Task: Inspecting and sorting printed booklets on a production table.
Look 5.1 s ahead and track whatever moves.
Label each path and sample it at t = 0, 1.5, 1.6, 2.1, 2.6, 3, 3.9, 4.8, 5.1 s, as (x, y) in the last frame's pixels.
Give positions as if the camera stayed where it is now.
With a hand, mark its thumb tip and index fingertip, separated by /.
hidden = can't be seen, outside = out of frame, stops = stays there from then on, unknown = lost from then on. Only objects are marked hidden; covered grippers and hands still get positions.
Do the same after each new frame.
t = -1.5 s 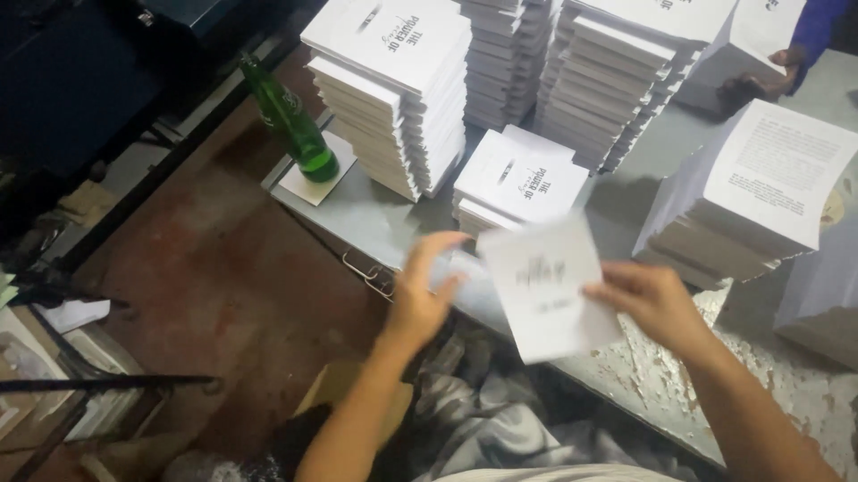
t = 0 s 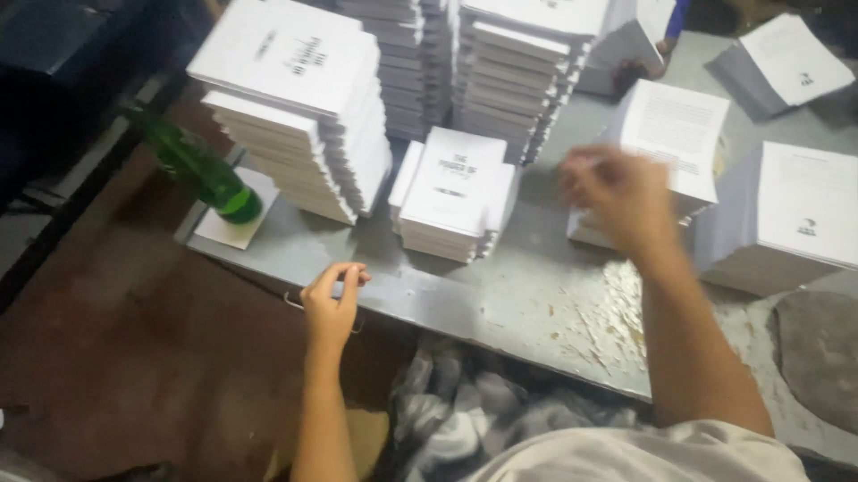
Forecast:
white printed booklet: (674, 134) (720, 138) (717, 138) (711, 153) (697, 154) (602, 330) (610, 308) (610, 308) (594, 325)
booklet section with illustrated page: (808, 201) (808, 201) (808, 201) (808, 201) (808, 201) (808, 201) (809, 187) (828, 320) (659, 334)
left hand: (354, 266)/(365, 271) (697, 126)/(683, 128) (692, 132)/(683, 131) (671, 156)/(670, 194) (660, 162)/(677, 153) (757, 238)/(780, 297) (833, 175)/(850, 204) (825, 353)/(843, 336) (559, 323)/(554, 354)
right hand: (569, 167)/(566, 151) (728, 152)/(745, 136) (729, 156)/(744, 137) (733, 158)/(745, 136) (737, 149)/(720, 128) (624, 318)/(620, 322) (838, 196)/outside (844, 327)/(837, 299) (701, 352)/(695, 324)

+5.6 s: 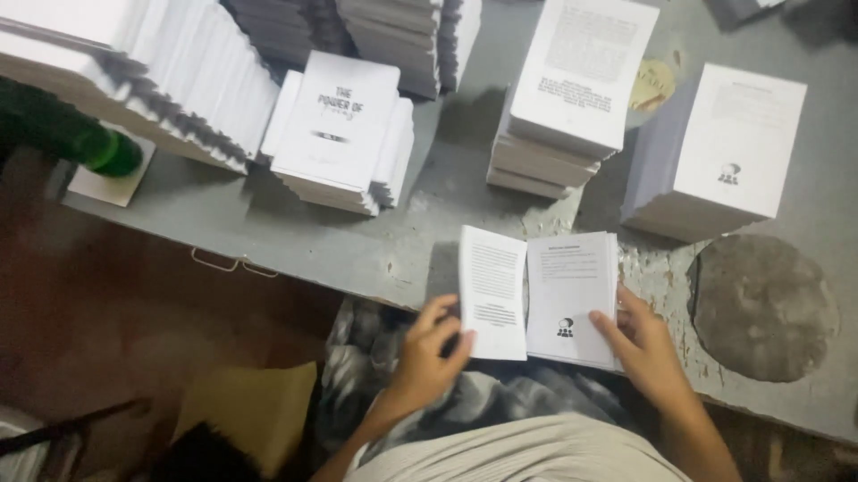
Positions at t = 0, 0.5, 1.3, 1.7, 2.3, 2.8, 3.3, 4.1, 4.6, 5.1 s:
white printed booklet: (492, 295) (504, 306) (493, 309) (476, 274) (324, 123) stops
white printed booklet: (585, 70) (585, 70) (585, 70) (585, 70) (585, 70) (585, 70) (603, 67) (579, 105) (580, 112) (573, 111)
left hand: (471, 334)/(470, 331) (487, 311)/(448, 250) (440, 301)/(439, 297) (403, 283)/(399, 254) (277, 165)/(285, 143) (429, 140)/(458, 132) (591, 15)/(610, 66) (579, 81)/(599, 114) (577, 88)/(558, 150) (572, 89)/(573, 137)
right hand: (595, 318)/(597, 281) (551, 344)/(544, 305) (521, 314)/(522, 311) (513, 293)/(519, 273) (343, 131)/(375, 117) (607, 73)/outside (622, 96)/(647, 57) (643, 102)/(648, 90) (637, 100)/(652, 81) (641, 103)/(660, 58)

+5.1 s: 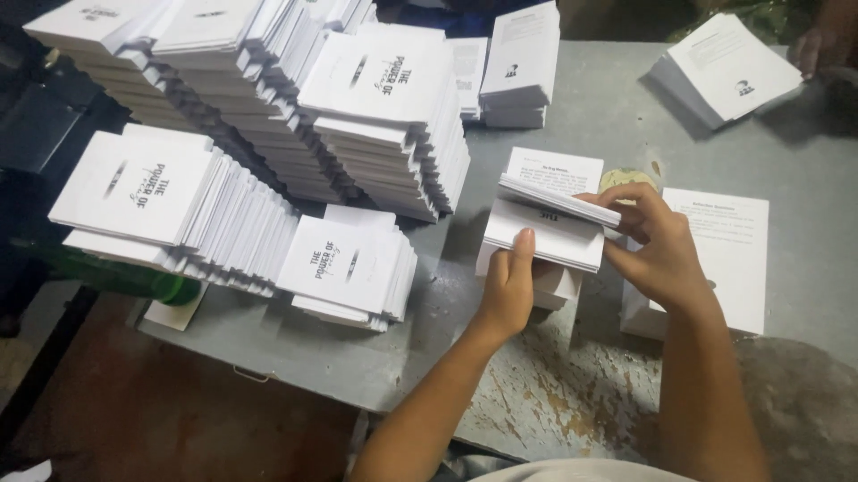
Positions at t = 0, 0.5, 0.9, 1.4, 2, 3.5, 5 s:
white printed booklet: (547, 234) (504, 270) (475, 389) (505, 370) (505, 370) (505, 370) (502, 410)
booklet section with illustrated page: (724, 257) (724, 257) (724, 257) (724, 257) (712, 229) (748, 285) (601, 410)
left hand: (524, 234)/(535, 270) (474, 274)/(502, 275) (432, 386)/(469, 381) (614, 378)/(661, 424) (702, 232)/(754, 274) (692, 290)/(690, 324) (468, 450)/(473, 461)
right hand: (592, 238)/(597, 205) (648, 297)/(650, 221) (532, 405)/(514, 380) (646, 381)/(638, 363) (728, 244)/(760, 194) (792, 271)/(815, 263) (608, 402)/(616, 372)

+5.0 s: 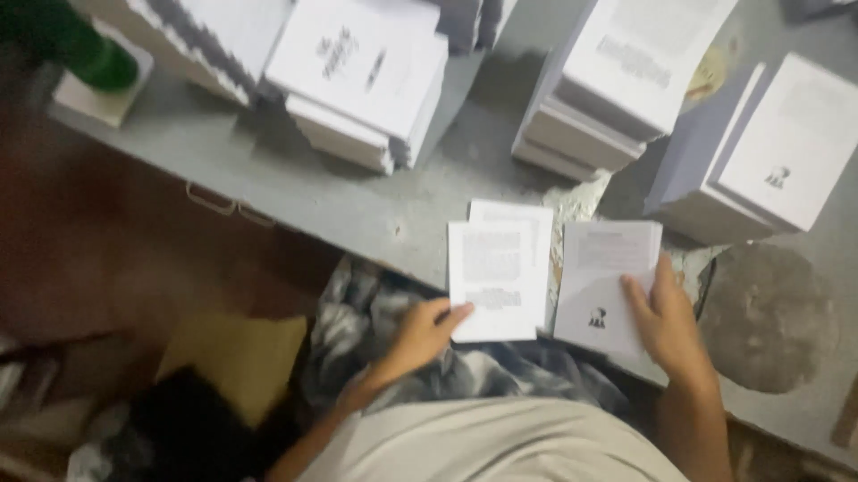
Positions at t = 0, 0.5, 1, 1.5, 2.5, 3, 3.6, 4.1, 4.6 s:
white printed booklet: (493, 278) (536, 245) (539, 277) (543, 283) (515, 278) (529, 274) (437, 122) (383, 53) (374, 68)
left hand: (467, 306)/(465, 318) (516, 295)/(503, 267) (509, 286)/(498, 225) (496, 296)/(494, 262) (492, 283)/(495, 266) (477, 269)/(475, 258) (367, 207)/(366, 180) (329, 163)/(327, 138) (339, 168)/(333, 144)
right hand: (628, 276)/(636, 251) (587, 278)/(636, 221) (580, 300)/(576, 288) (560, 319)/(584, 262) (561, 319)/(534, 261) (546, 289)/(549, 270) (463, 121)/(490, 85) (383, 25)/outside (401, 44)/outside

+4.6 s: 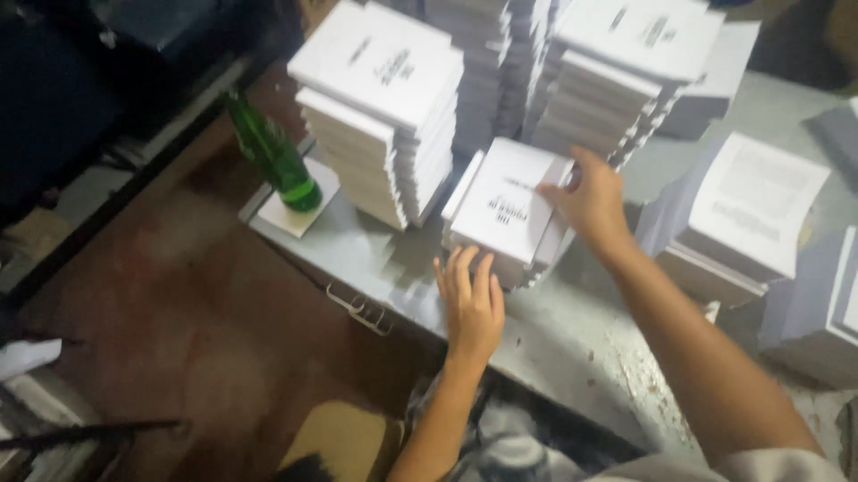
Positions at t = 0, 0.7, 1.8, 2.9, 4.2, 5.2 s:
white printed booklet: (759, 204) (759, 204) (759, 204) (759, 204) (740, 196) (759, 211)
left hand: (493, 275)/(492, 255) (493, 274)/(491, 254) (502, 272)/(494, 251) (503, 274)/(496, 254) (770, 177)/(795, 185) (795, 201)/(795, 211)
right hand: (545, 187)/(576, 150) (542, 259)/(547, 228) (533, 150)/(525, 145) (543, 170)/(540, 145) (779, 201)/(819, 171) (830, 238)/(844, 217)

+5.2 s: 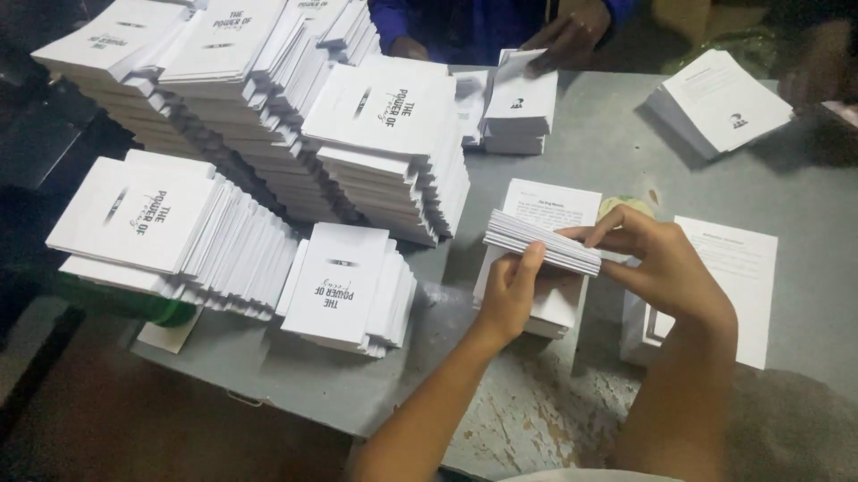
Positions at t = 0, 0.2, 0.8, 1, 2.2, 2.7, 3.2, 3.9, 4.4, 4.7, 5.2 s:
white printed booklet: (543, 244) (544, 247) (541, 256) (540, 255) (586, 271) (505, 430) stops
booklet section with illustrated page: (731, 284) (731, 284) (731, 284) (731, 284) (731, 284) (731, 284) (731, 284) (731, 302) (728, 319) (743, 399) (598, 447)
left hand: (538, 245)/(561, 243) (537, 247)/(559, 241) (530, 264)/(548, 258) (529, 269)/(539, 273) (428, 309)/(517, 326) (602, 404)/(636, 449) (768, 287)/(786, 316) (741, 279)/(723, 286) (722, 317)/(711, 302) (699, 403)/(727, 401) outside/(522, 439)
right hand: (587, 268)/(587, 249) (592, 269)/(589, 254) (587, 274)/(581, 251) (590, 274)/(582, 242) (621, 289)/(608, 268) (597, 423)/(597, 404) (749, 278)/(770, 225) (753, 295)/(773, 316) (762, 327)/(782, 310) (748, 427)/(772, 393) (622, 476)/(616, 438)

